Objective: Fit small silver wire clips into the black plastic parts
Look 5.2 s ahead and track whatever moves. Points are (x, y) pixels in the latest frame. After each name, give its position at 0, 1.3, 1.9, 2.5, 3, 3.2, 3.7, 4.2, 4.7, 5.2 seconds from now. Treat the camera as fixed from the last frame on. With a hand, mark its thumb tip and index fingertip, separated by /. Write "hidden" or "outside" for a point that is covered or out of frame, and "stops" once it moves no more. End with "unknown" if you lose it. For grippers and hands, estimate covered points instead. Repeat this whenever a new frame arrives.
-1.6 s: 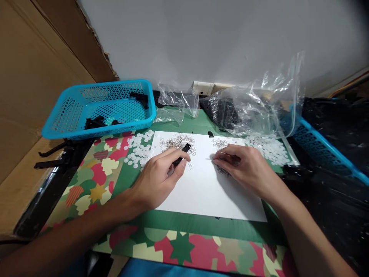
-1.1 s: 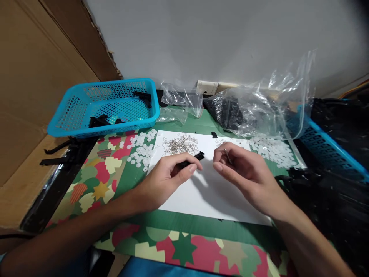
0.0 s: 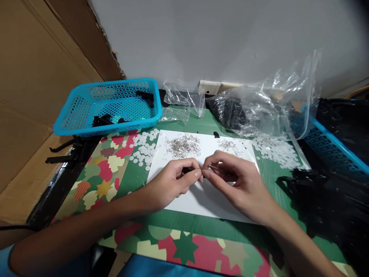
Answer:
long black plastic part: (189, 170) (205, 192) (208, 198) (202, 176) (214, 165) (211, 166) (208, 167) (206, 162) (205, 162) (207, 168)
thin metal pick tool: (219, 170) hidden hidden hidden hidden hidden hidden (226, 190) (216, 201) (216, 199)
left hand: (204, 171)/(196, 181) (196, 166)/(202, 189) (202, 174)/(204, 192) (197, 170)/(204, 181) (203, 178)/(209, 163) (197, 174)/(204, 166) (195, 173)/(205, 166) (194, 173)/(197, 177) (191, 171)/(196, 176) (190, 170)/(196, 175)
right hand: (205, 172)/(204, 173) (212, 169)/(211, 172) (211, 179)/(207, 179) (211, 183)/(212, 166) (223, 173)/(217, 173) (220, 174)/(214, 173) (216, 173)/(209, 172) (217, 177)/(215, 177) (223, 188)/(212, 182) (226, 187)/(210, 179)

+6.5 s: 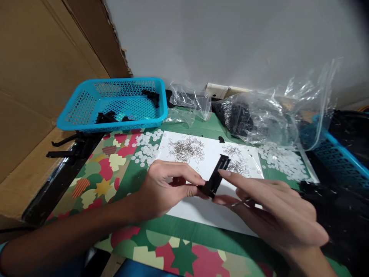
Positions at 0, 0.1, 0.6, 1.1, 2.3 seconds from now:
long black plastic part: (216, 176) (219, 181) (213, 175) (209, 177) (205, 183)
thin metal pick tool: (241, 202) (237, 201) (225, 195) hidden (223, 174)
left hand: (205, 190)/(205, 189) (209, 195)/(208, 190) (205, 186)/(209, 175) (201, 184)/(202, 182) (200, 189)/(199, 192)
right hand: (227, 190)/(222, 174) (236, 187)/(225, 176) (229, 184)/(216, 176) (231, 176)/(220, 169) (214, 176)/(212, 183)

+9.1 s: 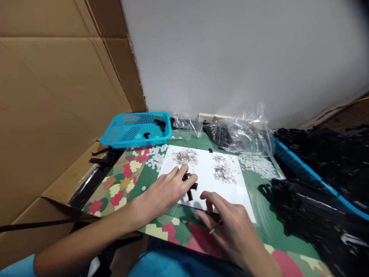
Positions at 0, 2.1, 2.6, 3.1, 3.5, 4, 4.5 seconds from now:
long black plastic part: hidden hidden hidden hidden (189, 146) (211, 151) (195, 156)
bunch of black plastic parts: (189, 185) (173, 186) stops
right hand: (201, 209)/(201, 200) (209, 174)/(207, 178) (203, 174)/(198, 170) (198, 176)/(196, 179) (213, 158)/(210, 158) (224, 162)/(222, 159) (211, 167)/(207, 166)

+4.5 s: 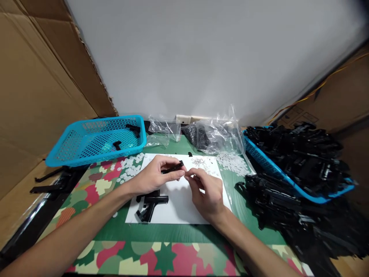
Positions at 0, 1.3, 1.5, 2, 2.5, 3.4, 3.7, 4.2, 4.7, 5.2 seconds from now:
long black plastic part: (173, 167) (167, 170) (168, 171) (177, 173) (177, 179) (175, 183) stops
thin metal pick tool: hidden (196, 170) (196, 171) (202, 169) (195, 173) (191, 179) (191, 180) (195, 173) (191, 168) (191, 169)
left hand: (188, 173)/(186, 175) (181, 172)/(175, 180) (182, 172)/(173, 181) (175, 173)/(182, 173) (173, 182)/(181, 181) (173, 184)/(179, 186) (173, 185)/(178, 188) (174, 185)/(180, 184) (172, 187)/(177, 186) (172, 188)/(177, 187)
right hand: (191, 177)/(187, 176) (185, 173)/(183, 175) (183, 173)/(183, 177) (190, 171)/(194, 176) (188, 177)/(192, 183) (188, 181)/(190, 183) (188, 181)/(190, 183) (189, 174)/(190, 175) (188, 166)/(184, 171) (187, 168)/(183, 174)

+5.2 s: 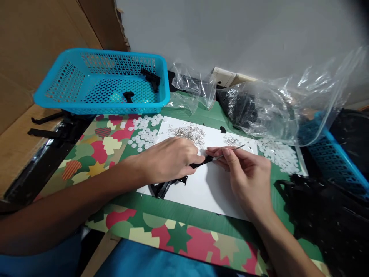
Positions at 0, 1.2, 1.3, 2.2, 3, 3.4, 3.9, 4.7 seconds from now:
long black plastic part: (201, 162) (200, 161) (200, 161) (213, 162) (218, 164) (222, 172) (204, 169) (216, 177)
thin metal pick tool: (229, 152) hidden hidden hidden hidden hidden hidden (246, 186)
small silver wire clip: hidden hidden hidden (218, 156) (219, 157) (227, 161) (228, 155) hidden
left hand: (194, 166)/(199, 166) (197, 165)/(204, 162) (197, 165)/(203, 162) (226, 165)/(216, 161) (223, 157)/(214, 159) (226, 165)/(211, 154) (218, 145)/(226, 150) (220, 154)/(230, 150)
right hand: (224, 149)/(214, 154) (226, 153)/(226, 152) (224, 153)/(222, 153) (231, 158)/(231, 147) (222, 158)/(220, 159) (233, 166)/(233, 166) (240, 163)/(233, 165) (236, 166)/(229, 180)

